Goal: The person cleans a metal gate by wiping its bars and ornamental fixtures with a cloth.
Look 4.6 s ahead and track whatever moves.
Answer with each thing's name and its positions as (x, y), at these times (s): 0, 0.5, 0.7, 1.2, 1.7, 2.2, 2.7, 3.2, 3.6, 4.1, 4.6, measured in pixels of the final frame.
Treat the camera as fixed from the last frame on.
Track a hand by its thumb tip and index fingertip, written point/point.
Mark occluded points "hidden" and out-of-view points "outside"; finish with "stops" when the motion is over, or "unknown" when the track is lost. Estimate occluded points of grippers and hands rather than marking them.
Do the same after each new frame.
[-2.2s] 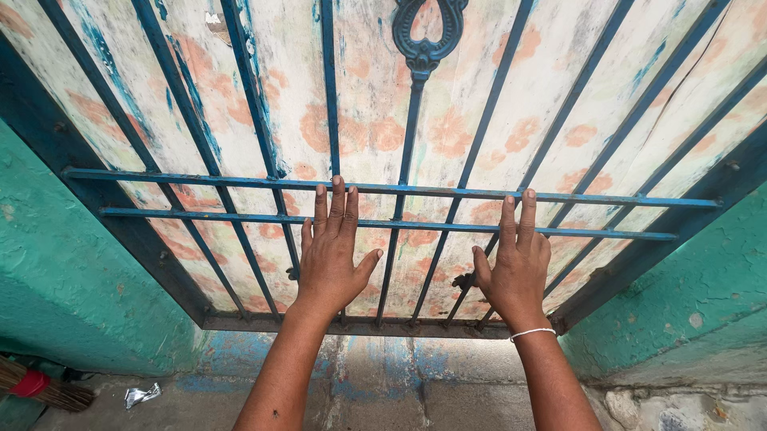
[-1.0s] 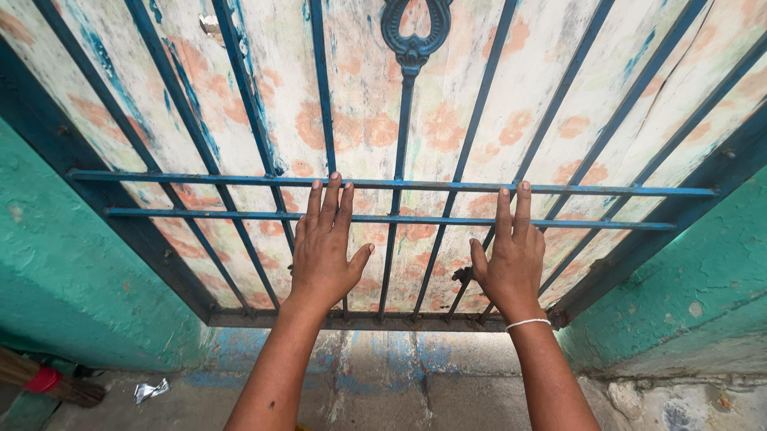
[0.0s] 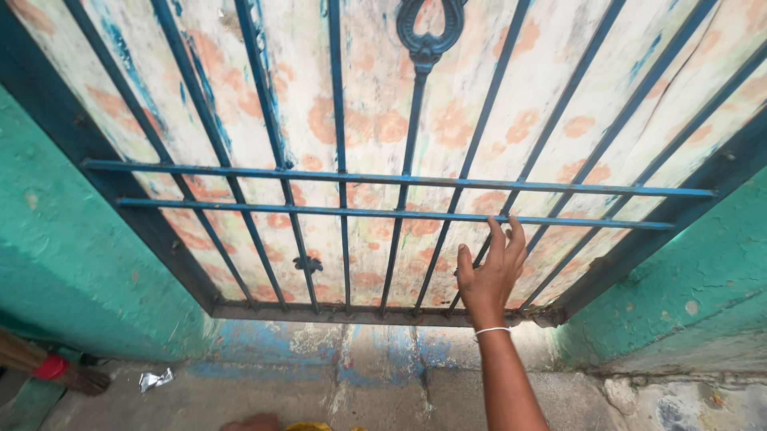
mustard yellow cloth: (312, 426) (353, 313) (354, 321) (336, 270) (416, 277) (453, 252) (409, 284) (414, 275) (498, 198) outside (458, 86)
left hand: (275, 419)/(269, 405) (333, 297)/(335, 285) (346, 288)/(346, 264) (349, 263)/(351, 237) (364, 240)/(374, 230) (354, 246)/(351, 228) (367, 237)/(369, 245) (371, 217)/(375, 214) (437, 156)/(429, 128) (354, 108)/(355, 102) (350, 116)/(348, 109)
right hand: (461, 247)/(489, 218) (373, 280)/(380, 276) (370, 306)/(360, 296) (430, 272)/(429, 271) (485, 252)/(475, 248) (523, 244)/(493, 192) (521, 246)/(517, 240) (485, 234)/(488, 221) (533, 86)/(536, 56) outside outside

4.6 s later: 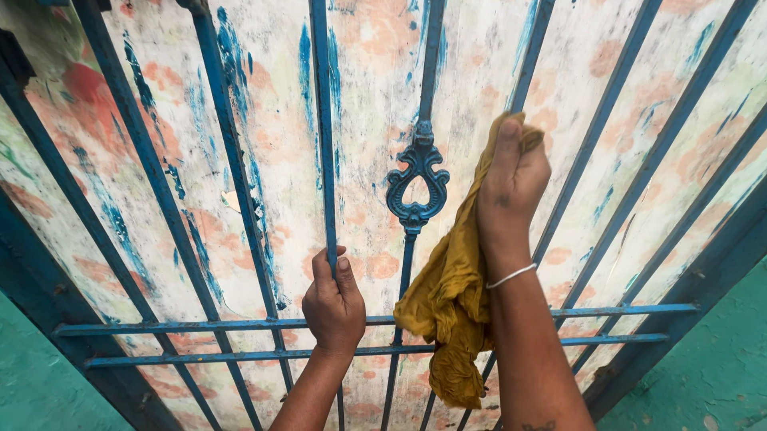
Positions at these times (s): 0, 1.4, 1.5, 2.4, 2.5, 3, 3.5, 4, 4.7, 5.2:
mustard yellow cloth: (455, 287) (570, 202) (563, 222) (506, 371) (508, 376) (712, 186) (650, 211) (627, 244) (562, 363) (743, 209)
right hand: (513, 125)/(494, 142) outside unknown

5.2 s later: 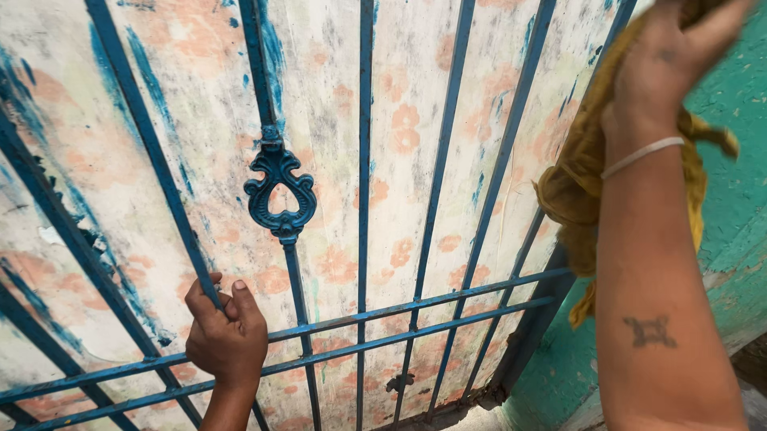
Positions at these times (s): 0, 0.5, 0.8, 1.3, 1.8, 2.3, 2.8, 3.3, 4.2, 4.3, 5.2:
mustard yellow cloth: (581, 180) (611, 176) (577, 283) (539, 262) (478, 212) (463, 324) (447, 219) (402, 238) (368, 197) (360, 190) (345, 334)
left hand: (237, 285)/(212, 276) (240, 285)/(212, 277) (240, 289)/(212, 282) (239, 288)/(211, 280) (244, 287)/(211, 280) (241, 289)/(206, 278) (252, 297)/(209, 279) stops
right hand: (659, 14)/outside (605, 69)/(620, 61) (549, 204)/(563, 198) (589, 157)/(599, 152) (526, 74)/(543, 50) (475, 260)/(485, 251) (488, 8)/(484, 10) (437, 136)/(432, 119) outside outside/(384, 22) (357, 260)/(359, 250)

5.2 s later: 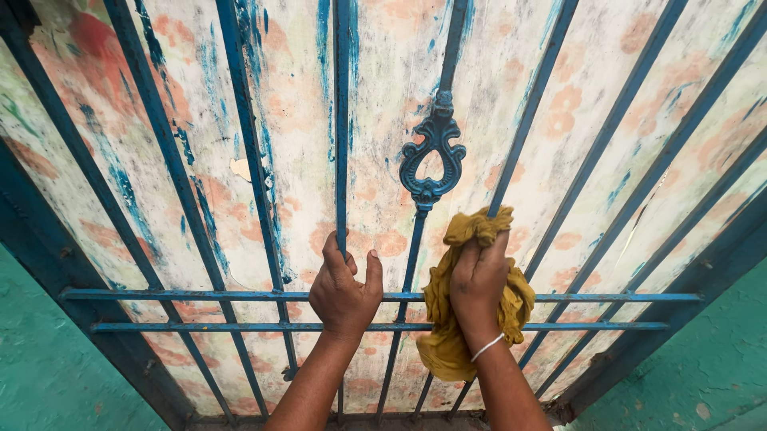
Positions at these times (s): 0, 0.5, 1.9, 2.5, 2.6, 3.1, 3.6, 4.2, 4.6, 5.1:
mustard yellow cloth: (453, 305) (454, 279) (413, 320) (405, 243) (404, 240) (396, 243) (401, 241) (417, 257) (452, 165) (422, 202)
left hand: (371, 254)/(335, 232) (376, 271)/(336, 227) (379, 329)/(360, 271) (366, 324)/(360, 271) (372, 327)/(359, 272) (379, 328)/(363, 275) (366, 322)/(359, 272) (372, 332)/(358, 275) stops
right hand: (475, 238)/(478, 229) (472, 255)/(478, 228) (426, 282)/(427, 268) (385, 239)/(414, 210) (378, 240)/(411, 208) (399, 142)/(461, 117) (451, 110)/(446, 118) (463, 117)/(465, 113) outside (465, 13)/(452, 46)

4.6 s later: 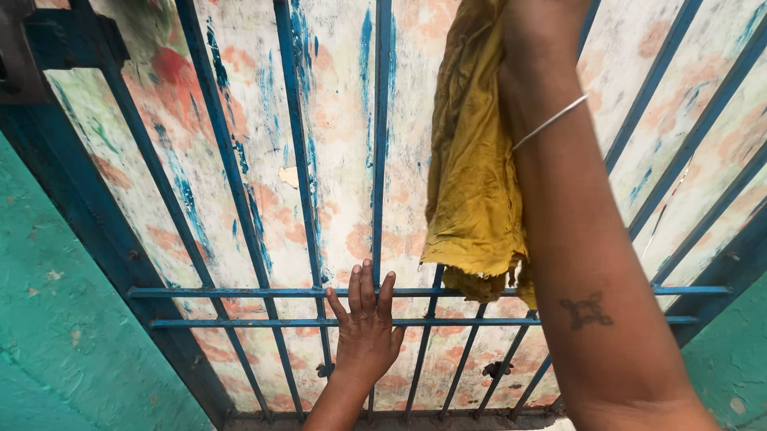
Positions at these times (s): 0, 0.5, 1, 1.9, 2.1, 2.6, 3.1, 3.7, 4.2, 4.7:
mustard yellow cloth: (476, 168) (449, 202) (432, 226) (444, 263) (441, 264) (446, 250) (481, 353) (353, 348) (371, 143) (388, 213)
left hand: (406, 327)/(387, 274) (402, 327)/(383, 277) (399, 327)/(378, 280) (397, 328)/(384, 273) (399, 325)/(383, 274) (399, 332)/(385, 272) (465, 376)/(446, 331) (306, 267)/(334, 218) outside (390, 79)/(403, 100)
right hand: outside (489, 29)/(477, 59) (467, 199)/(463, 178) (464, 248)/(459, 219) (466, 184)/(481, 146) (468, 158)/(482, 143) (471, 313)/(470, 267) (520, 243)/(520, 245) (518, 238)/(505, 242) (520, 240)/(506, 242)

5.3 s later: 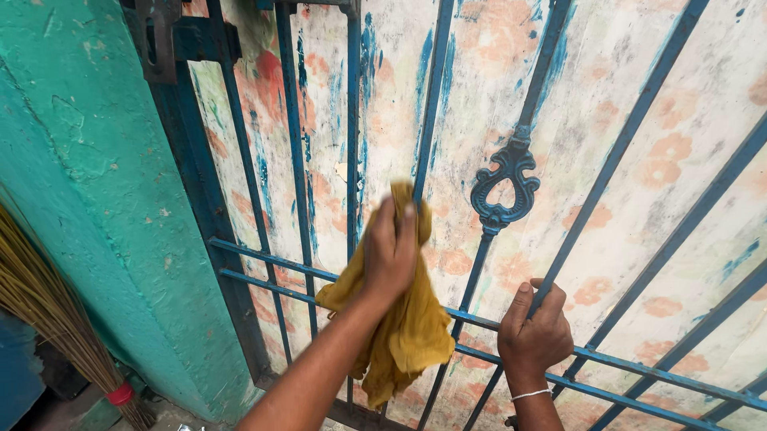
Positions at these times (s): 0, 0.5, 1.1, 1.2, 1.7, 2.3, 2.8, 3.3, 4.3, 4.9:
mustard yellow cloth: (395, 311) (431, 209) (400, 336) (398, 335) (380, 206) (363, 304) (301, 221) (312, 214) (221, 208) (256, 277)
left hand: (412, 204)/(418, 210) (449, 23)/(453, 53) (408, 270)/(402, 266) (383, 261)/(384, 255) (359, 39)/(348, 41) (355, 210)/(357, 203) (264, 76)/(260, 71) (300, 90)/(297, 80) (233, 74)/(234, 81) (247, 180)/(250, 182)
right hand: (528, 284)/(536, 284) (527, 282)/(538, 283) (529, 283)/(544, 284) (528, 283)/(543, 284) (529, 283)/(545, 285) (526, 285)/(542, 290) (525, 287)/(544, 294) stops

